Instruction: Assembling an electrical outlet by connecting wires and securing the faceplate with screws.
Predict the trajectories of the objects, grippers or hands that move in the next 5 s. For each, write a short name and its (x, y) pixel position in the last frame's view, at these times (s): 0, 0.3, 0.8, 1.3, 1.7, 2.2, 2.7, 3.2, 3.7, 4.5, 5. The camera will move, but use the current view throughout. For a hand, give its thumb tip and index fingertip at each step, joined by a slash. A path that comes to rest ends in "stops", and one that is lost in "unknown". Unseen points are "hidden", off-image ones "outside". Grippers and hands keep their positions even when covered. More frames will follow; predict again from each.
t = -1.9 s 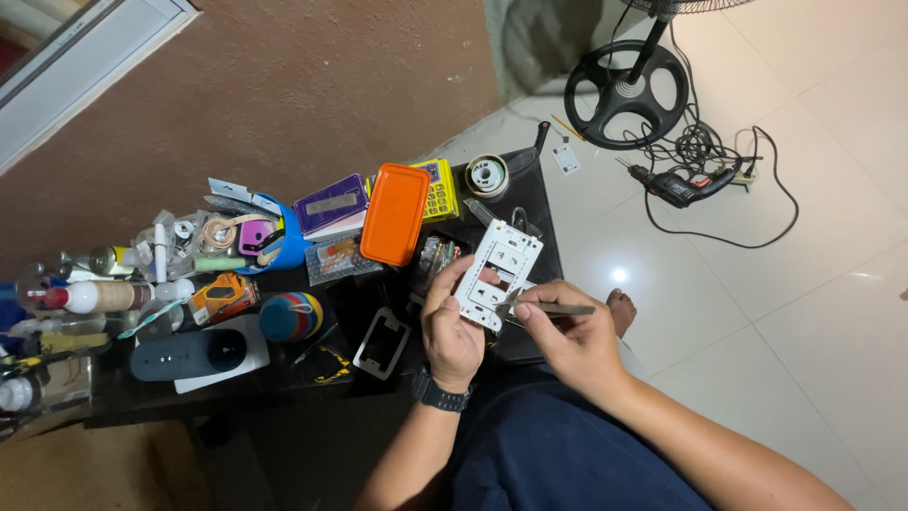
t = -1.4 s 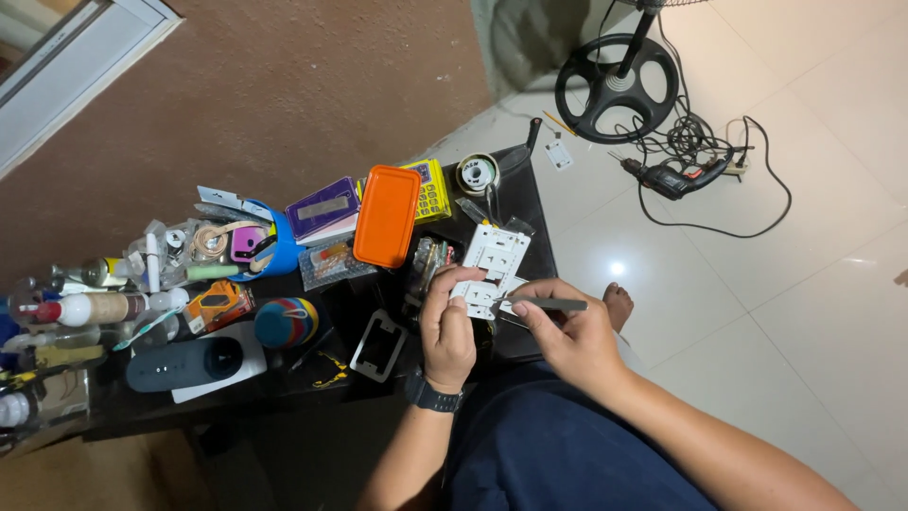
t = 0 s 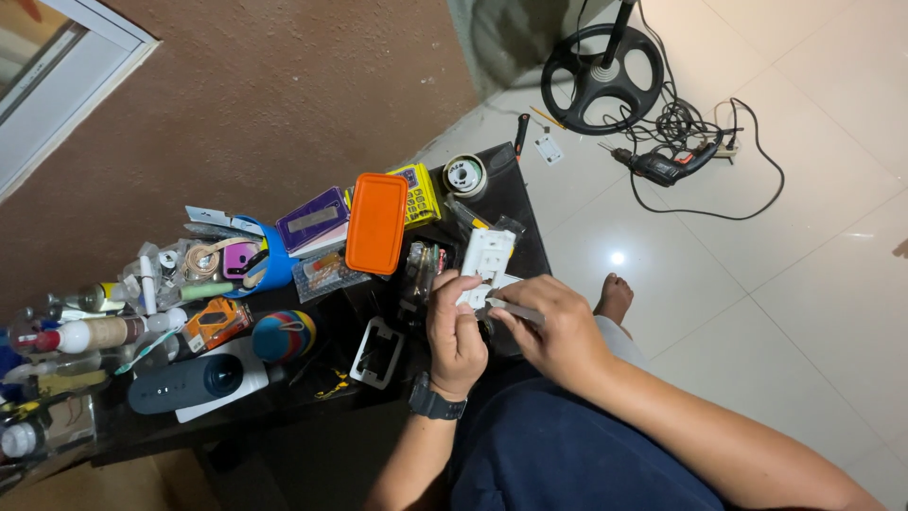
slim metal tweezers: (516, 309) (519, 309) (525, 328) (527, 306) (537, 312) (535, 317) (534, 319) (526, 325) (532, 296) (542, 289) (547, 307)
right hand: (495, 303)/(499, 295) (501, 304)/(502, 296) (502, 306)/(494, 297) (508, 301)/(507, 293) (513, 300)/(507, 290) (512, 307)/(509, 302) (511, 304)/(509, 305) (506, 303)/(495, 305) (510, 305)/(510, 294) (514, 303)/(520, 291) (517, 306)/(522, 303)

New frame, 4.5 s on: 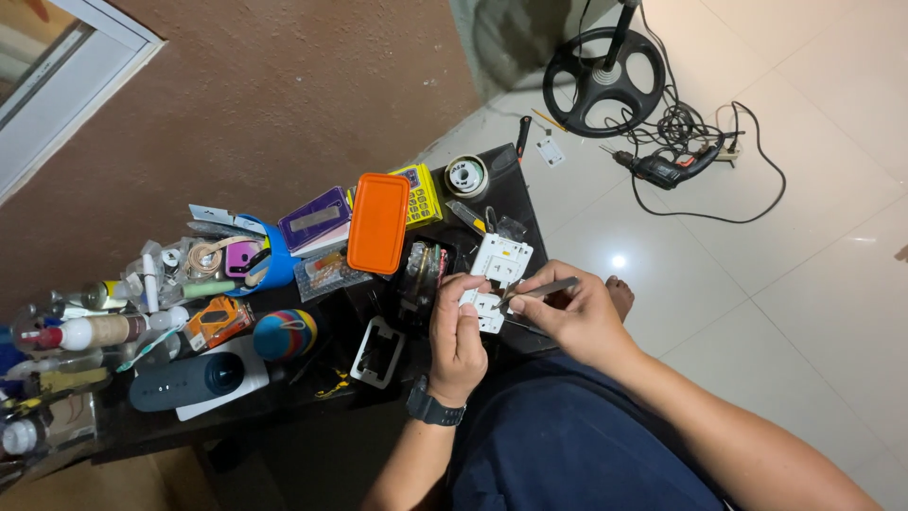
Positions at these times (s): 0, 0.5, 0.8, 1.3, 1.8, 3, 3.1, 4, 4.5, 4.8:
slim metal tweezers: (543, 290) (548, 307) (531, 321) (527, 325) (534, 312) (528, 330) (528, 332) (525, 334) (530, 332) (535, 328)
right hand: (516, 303)/(521, 292) (519, 306)/(523, 303) (507, 307)/(511, 316) (507, 306)/(516, 324) (510, 307)/(517, 313) (506, 308)/(509, 316) (509, 306)/(507, 314) (507, 319)/(512, 318) (513, 312)/(514, 317) (514, 314)/(520, 310)

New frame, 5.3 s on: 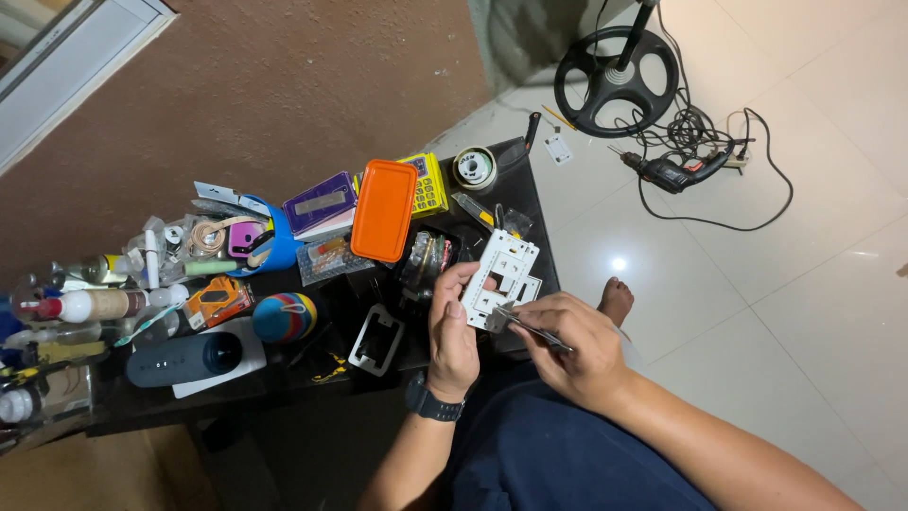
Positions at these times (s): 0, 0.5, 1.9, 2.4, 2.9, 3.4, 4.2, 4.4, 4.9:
slim metal tweezers: (538, 332) (532, 324) (528, 322) (558, 307) (556, 302) (552, 305) (548, 296) (562, 299) (554, 299)
left hand: (458, 303)/(479, 262) (473, 310)/(499, 265) (464, 293)/(486, 258) (462, 287)/(470, 258) (493, 291)/(488, 265) (500, 290)/(500, 263) (508, 291)/(510, 265) (499, 283)/(500, 257) (491, 281)/(492, 257)
right hand: (515, 316)/(518, 316) (512, 307)/(517, 313) (514, 307)/(511, 309) (534, 300)/(543, 299) (538, 288)/(540, 293) (531, 284)/(540, 293) (530, 279)/(536, 288) (540, 284)/(550, 287) (534, 284)/(538, 285)

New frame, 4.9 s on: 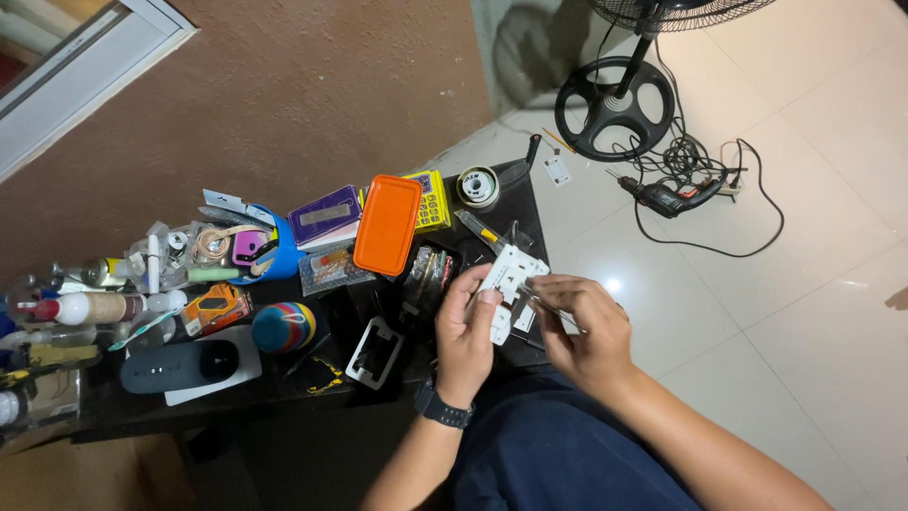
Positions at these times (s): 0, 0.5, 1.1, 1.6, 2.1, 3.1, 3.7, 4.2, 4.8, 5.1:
slim metal tweezers: (555, 309) (552, 311) (557, 311) (548, 314) (554, 312) (549, 309) (549, 318) (528, 340) stops
left hand: (493, 291)/(494, 267) (490, 289)/(491, 264) (492, 295)/(495, 270) (497, 294)/(499, 269) (494, 291)/(494, 266) (492, 294)/(492, 268) (452, 279)/(472, 256) (459, 290)/(477, 255) (454, 288)/(472, 258) (455, 289)/(471, 260)
right hand: (536, 294)/(540, 296) (536, 298)/(540, 303) (534, 295)/(540, 302) (526, 293)/(527, 306) (536, 293)/(542, 300) (529, 295)/(532, 301) (523, 311)/(532, 309) (516, 319)/(516, 335) (513, 317)/(516, 326) (513, 320)/(511, 334)

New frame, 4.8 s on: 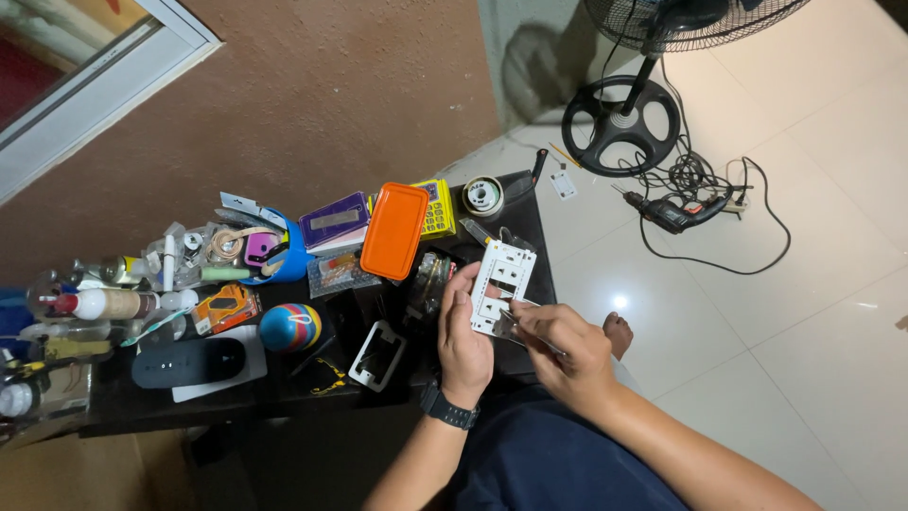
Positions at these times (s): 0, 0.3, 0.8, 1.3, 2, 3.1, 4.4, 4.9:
white electrical outlet with attached cable: (501, 290) (502, 290) (444, 294) (444, 313) (447, 307) (541, 332) (690, 302) (676, 295)
slim metal tweezers: (538, 338) (533, 339) (555, 279) (529, 278) hidden hidden (535, 282) (535, 282)
left hand: (460, 292)/(478, 264) (461, 293)/(478, 265) (416, 291)/(419, 268) (417, 316)/(413, 292) (423, 305)/(422, 282) (520, 335)/(525, 278) (728, 310)/(714, 280) (689, 325)/(683, 284)
right hand: (517, 322)/(521, 330) (517, 324)/(515, 338) (545, 288)/(556, 274) (532, 293)/(540, 274) (534, 282)/(538, 276) (556, 234)/(579, 202) (621, 181)/(629, 211) (610, 181)/(601, 199)

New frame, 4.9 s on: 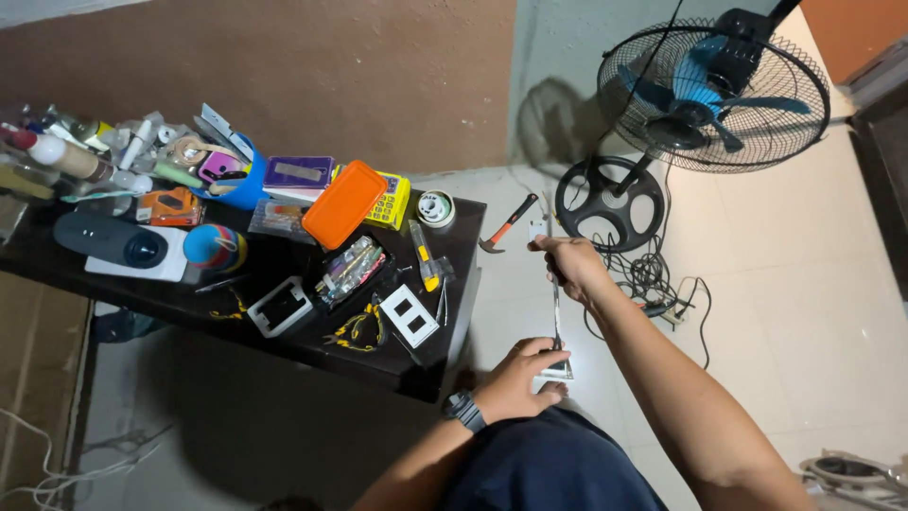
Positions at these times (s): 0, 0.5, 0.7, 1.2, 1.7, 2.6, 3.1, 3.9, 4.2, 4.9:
white electrical outlet with attached cable: (553, 363) (521, 346) (514, 354) (513, 360) (516, 325) (518, 325) (520, 317) (537, 351) (547, 384) (524, 362)
left hand: (554, 395)/(567, 357) (527, 354)/(531, 344) (516, 363)/(520, 349) (511, 362)/(516, 345) (520, 321)/(528, 311) (513, 316)/(515, 301) (504, 300)/(505, 283) (523, 310)/(516, 293) (547, 348)/(551, 339) (525, 347)/(527, 342)
right hand: (543, 237)/(531, 250) (523, 211)/(504, 234) (502, 213)/(495, 231) (518, 202)/(519, 196) (518, 183)/(514, 199) (529, 263)/(520, 252) (541, 319)/(532, 299) (557, 326)/(555, 315) (547, 311)/(537, 311) (509, 312)/(504, 316)

